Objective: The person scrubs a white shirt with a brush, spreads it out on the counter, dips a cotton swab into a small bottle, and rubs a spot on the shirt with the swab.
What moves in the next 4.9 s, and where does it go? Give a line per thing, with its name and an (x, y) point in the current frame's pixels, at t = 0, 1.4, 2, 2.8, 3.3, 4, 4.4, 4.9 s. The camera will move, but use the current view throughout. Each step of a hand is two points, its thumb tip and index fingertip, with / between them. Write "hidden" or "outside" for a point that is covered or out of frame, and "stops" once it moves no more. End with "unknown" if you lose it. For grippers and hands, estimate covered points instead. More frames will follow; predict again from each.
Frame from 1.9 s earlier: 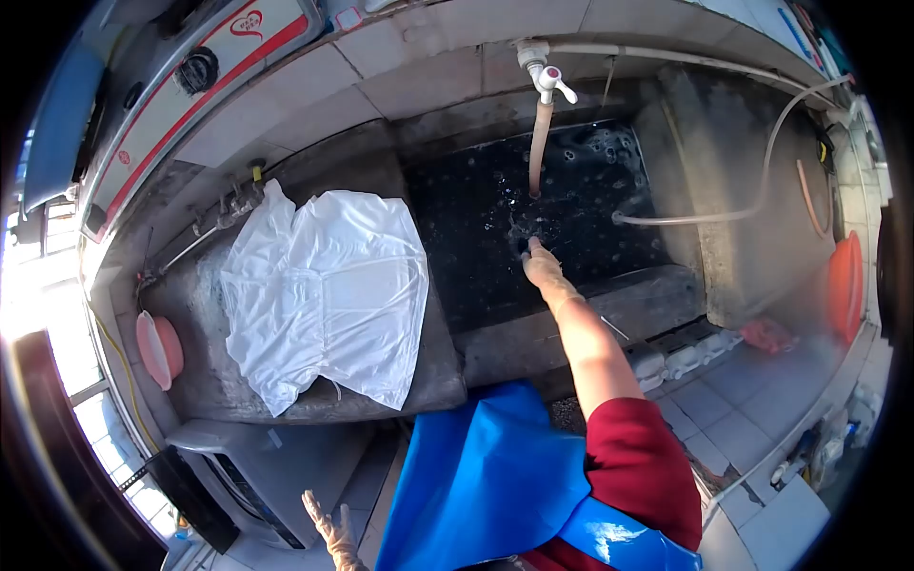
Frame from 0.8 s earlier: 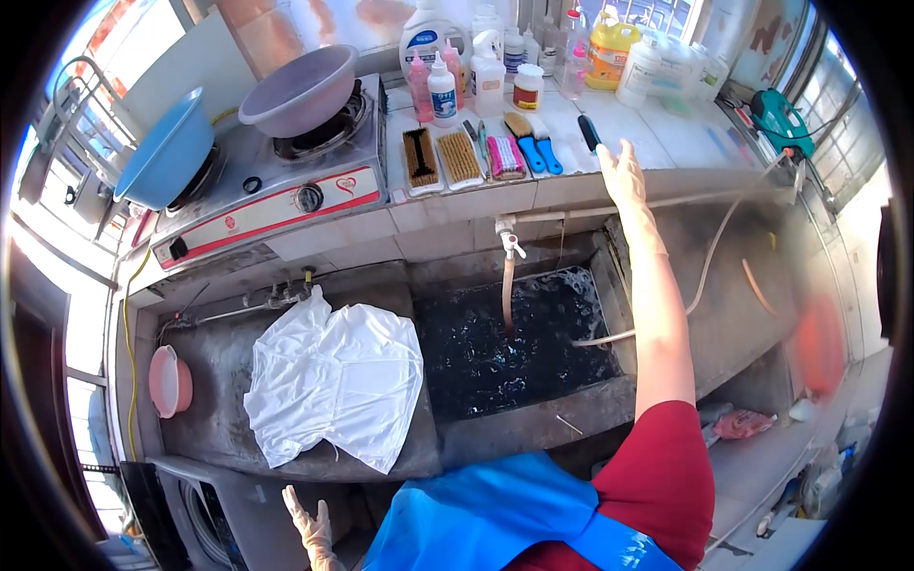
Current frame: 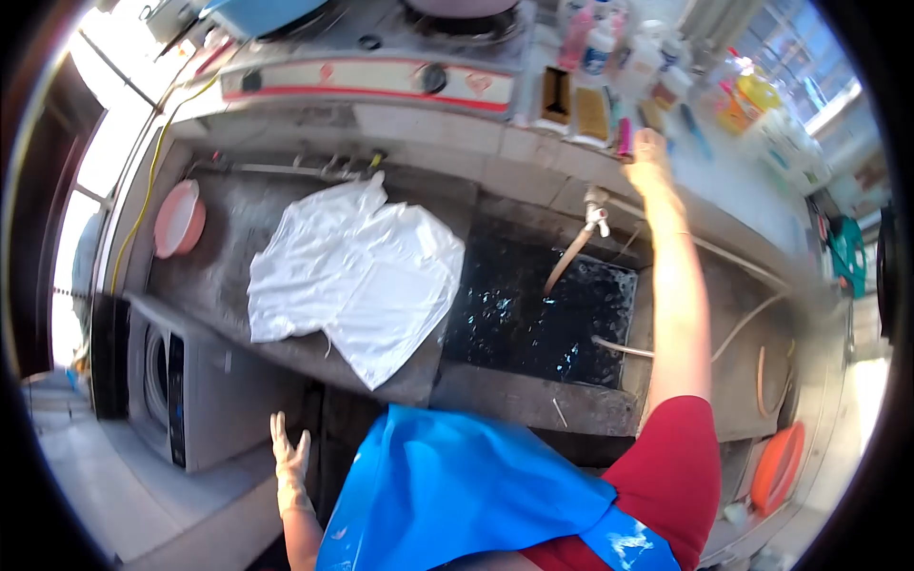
wooden scrub brush with pink and white bristles: (631, 138) hidden (512, 329) (326, 250) (336, 257) (338, 236) (338, 225) (375, 231)
left hand: (306, 437)/(279, 413) (346, 400)/(337, 370) (376, 373)/(383, 368) (300, 272)/(295, 242) (301, 273)/(300, 245) (300, 273)/(291, 238) (304, 229)/(309, 211) (302, 228)/(306, 210)
right hand: (626, 167)/(634, 135) (498, 340)/(509, 332) (516, 316)/(512, 316) (318, 265)/(322, 244) (329, 267)/(332, 251) (499, 335)/(514, 318) (320, 235)/(334, 212) (358, 233)/(372, 222)

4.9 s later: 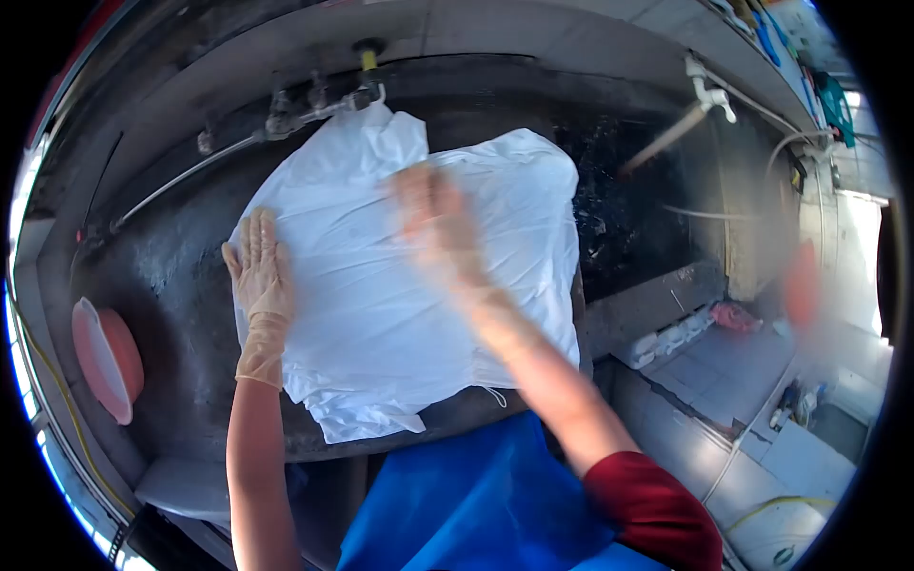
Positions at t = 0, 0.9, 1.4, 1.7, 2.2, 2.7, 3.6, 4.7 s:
white shirt: (411, 271) (411, 271) (411, 271) (411, 271) (411, 271) (411, 271) (411, 271) (444, 274)
wooden scrub brush with pink and white bristles: (416, 186) (600, 208) (614, 238) (327, 336) (342, 314) (301, 318) (576, 215) (595, 215)
left hand: (280, 248)/(266, 214) (275, 248)/(263, 213) (277, 269)/(267, 236) (306, 352)/(279, 321) (301, 351)/(265, 326) (305, 353)/(287, 322) (396, 306)/(385, 264) (466, 163)/(452, 157)
right hand: (401, 206)/(413, 175) (590, 219)/(601, 196) (597, 254)/(611, 225) (324, 370)/(309, 335) (340, 330)/(336, 302) (307, 346)/(293, 317) (570, 230)/(578, 197) (592, 225)/(593, 200)

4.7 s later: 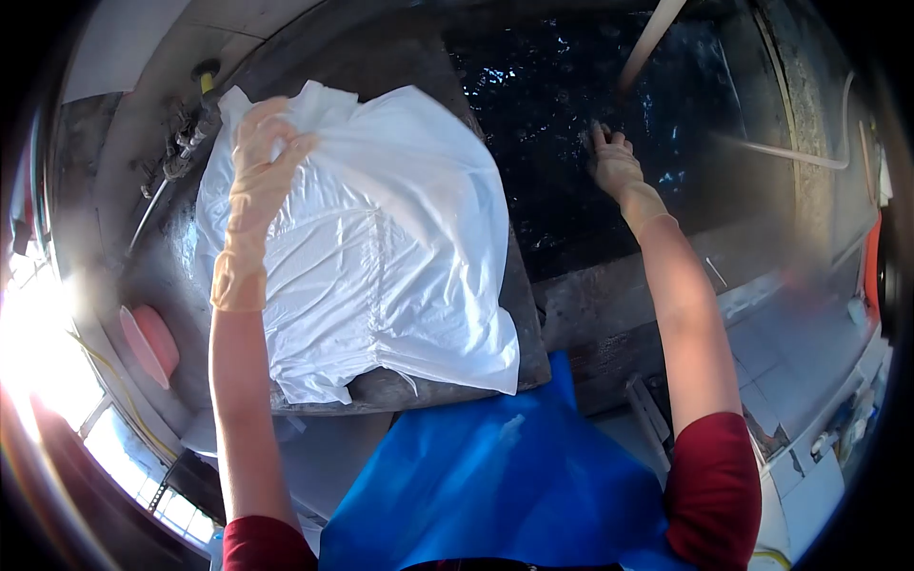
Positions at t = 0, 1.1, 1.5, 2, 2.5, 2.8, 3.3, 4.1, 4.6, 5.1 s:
white shirt: (357, 250) (321, 257) (321, 257) (345, 251) (338, 237) (354, 218) stops
wooden scrub brush with pink and white bristles: (598, 144) (330, 238) (371, 258) (553, 160) (599, 139) (398, 263) (330, 277) (580, 138) (552, 211) (492, 213)
left hand: (309, 140)/(292, 141) (372, 236)/(312, 181) (367, 234)/(329, 183) (370, 110)/(360, 96) (405, 106)/(402, 41) (357, 333)/(304, 291) unknown
right hand: (593, 158)/(595, 124) (349, 195)/(381, 202) (367, 275)/(400, 239) (548, 182)/(540, 140) (590, 154)/(610, 118) (385, 285)/(389, 244) (335, 304)/(314, 265) (566, 146)/(572, 115) (534, 229)/(568, 179) (468, 236)/(488, 185)

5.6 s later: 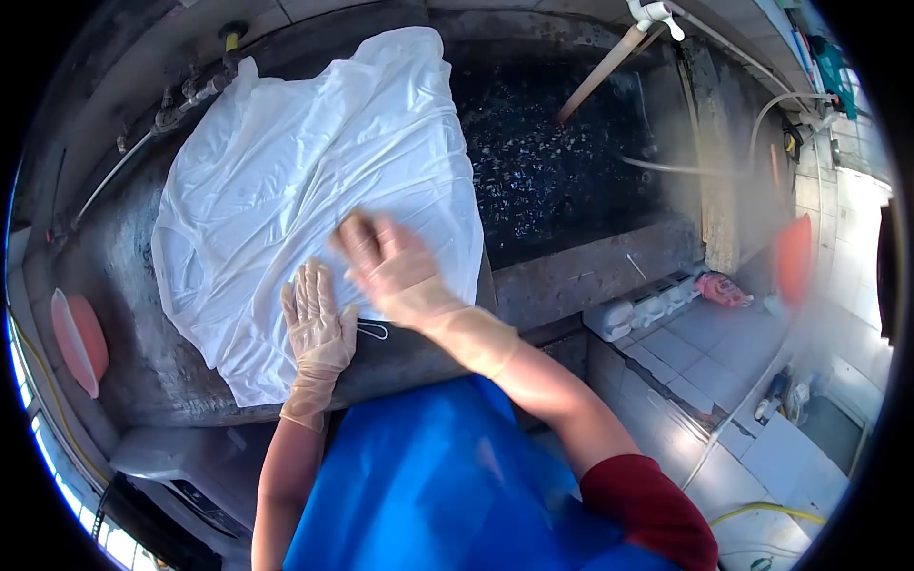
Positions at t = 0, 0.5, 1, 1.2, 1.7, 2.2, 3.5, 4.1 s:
white shirt: (321, 214) (321, 214) (321, 214) (321, 214) (321, 214) (314, 230) (364, 190) (383, 239)
wooden scrub brush with pink and white bristles: (354, 234) (333, 233) (310, 232) (163, 327) (162, 246) (269, 148) (569, 232) (510, 182)
left hand: (347, 308)/(321, 267) (352, 312)/(346, 271) (242, 347)/(216, 324) (211, 336)/(186, 320) (218, 340)/(194, 321) (205, 335)/(172, 323) (464, 257)/(443, 203) (307, 358)/(306, 337)
right hand: (351, 268)/(348, 220) (501, 209)/(493, 179) (312, 255)/(296, 194) (182, 344)/(153, 323) (179, 271)/(154, 246) (273, 172)/(253, 124) (554, 246)/(573, 202) (495, 192)/(508, 157)

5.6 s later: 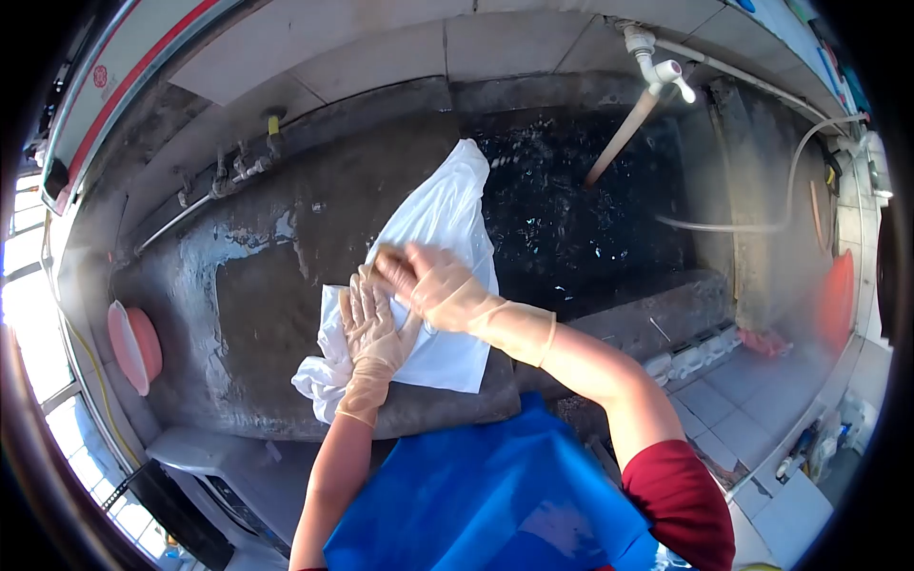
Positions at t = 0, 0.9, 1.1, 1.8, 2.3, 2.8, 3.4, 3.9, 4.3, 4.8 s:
white shirt: (417, 293) (417, 293) (417, 293) (417, 293) (417, 293) (417, 293) (417, 293) (406, 297) (399, 308) (257, 343)
wooden scrub brush with pink and white bristles: (390, 266) (462, 225) (385, 227) (390, 258) (553, 244) (437, 276) (539, 181) (344, 134) stops
left hand: (415, 312)/(368, 273) (415, 317)/(416, 288) (413, 318)/(415, 289) (412, 321)/(417, 291) (414, 321)/(411, 283) (411, 316)/(406, 278) (412, 316)/(404, 279) (405, 353)/(382, 320) (296, 348)/(290, 339) (50, 323)/(53, 304)
right hand: (392, 264)/(407, 237) (451, 247)/(452, 207) (396, 248)/(379, 215) (401, 279)/(381, 248) (539, 257)/(548, 226) (439, 273)/(452, 266) (529, 193)/(538, 167) (470, 202)/(453, 174) (477, 212)/(477, 197) (432, 133)/(422, 131)

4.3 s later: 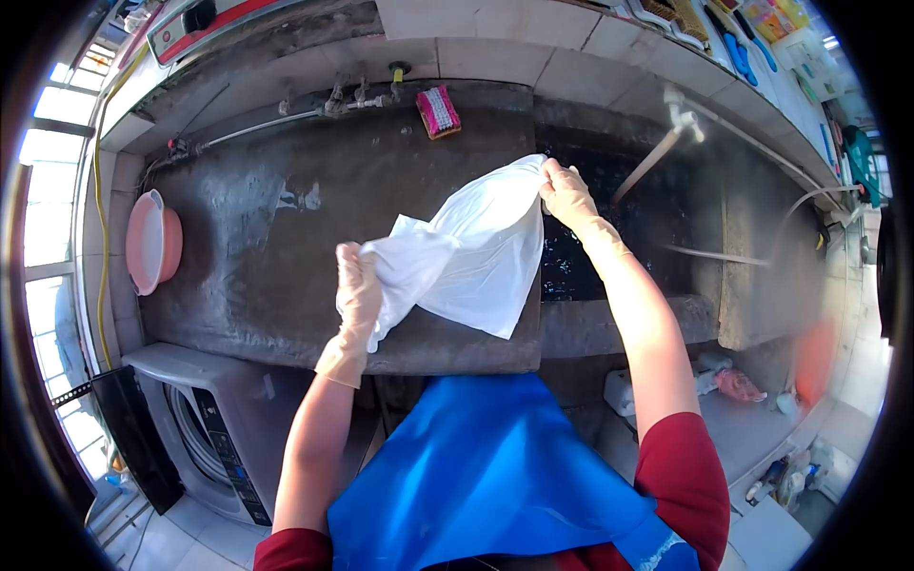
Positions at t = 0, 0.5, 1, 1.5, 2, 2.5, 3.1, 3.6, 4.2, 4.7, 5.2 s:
white shirt: (454, 254) (387, 202) (341, 223) (401, 247) (411, 243) (416, 232) stops
left hand: (367, 255)/(362, 246) (162, 102)/(166, 96) (125, 221)/(140, 209) (298, 290)/(299, 283) (421, 215)/(422, 186) (441, 278)/(447, 250) (427, 192)/(430, 171) (436, 238)/(433, 186) (380, 319)/(390, 293) (383, 307)/(354, 281) (534, 220)/(510, 192)
right hand: (541, 186)/(543, 176) (593, 94)/(585, 93) (546, 314)/(542, 291) (482, 267)/(482, 253) (509, 231)/(520, 235) (480, 208)/(470, 197) (470, 235)/(489, 201) (477, 258)/(480, 222) (591, 319)/(605, 297) (668, 317)/(682, 300) (759, 236)/(757, 220)

